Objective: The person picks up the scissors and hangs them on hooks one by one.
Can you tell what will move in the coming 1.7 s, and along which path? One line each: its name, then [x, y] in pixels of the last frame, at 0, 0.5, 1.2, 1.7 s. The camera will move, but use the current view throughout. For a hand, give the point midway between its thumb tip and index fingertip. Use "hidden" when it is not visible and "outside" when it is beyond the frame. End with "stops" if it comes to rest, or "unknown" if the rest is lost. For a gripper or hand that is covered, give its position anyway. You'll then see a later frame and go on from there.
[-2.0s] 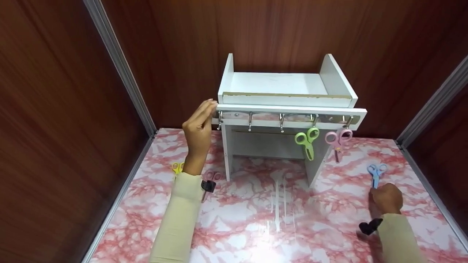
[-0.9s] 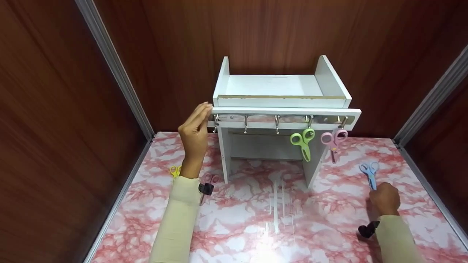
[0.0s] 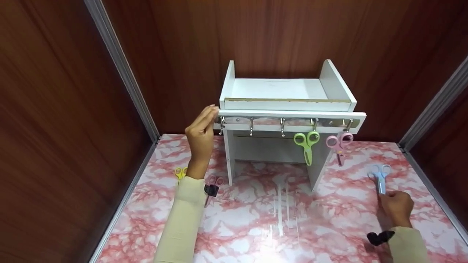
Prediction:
blue scissors: [380, 178] [383, 171] [379, 166] [382, 164]
right hand: [386, 193] [388, 188] [384, 184] [387, 182]

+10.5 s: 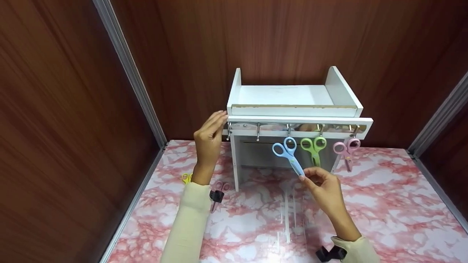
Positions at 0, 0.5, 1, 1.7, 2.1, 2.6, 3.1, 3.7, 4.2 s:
right hand: [304, 174] [305, 171] [305, 170] [307, 169] [315, 166] [332, 162] [343, 158] [352, 147] [365, 134]

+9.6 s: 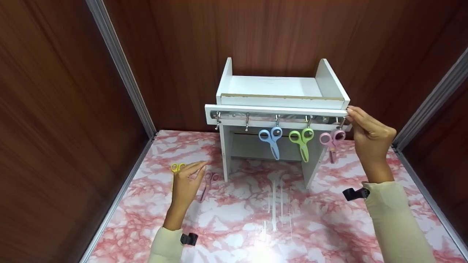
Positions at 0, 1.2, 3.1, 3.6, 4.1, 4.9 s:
left hand: [210, 162] [209, 183] unknown

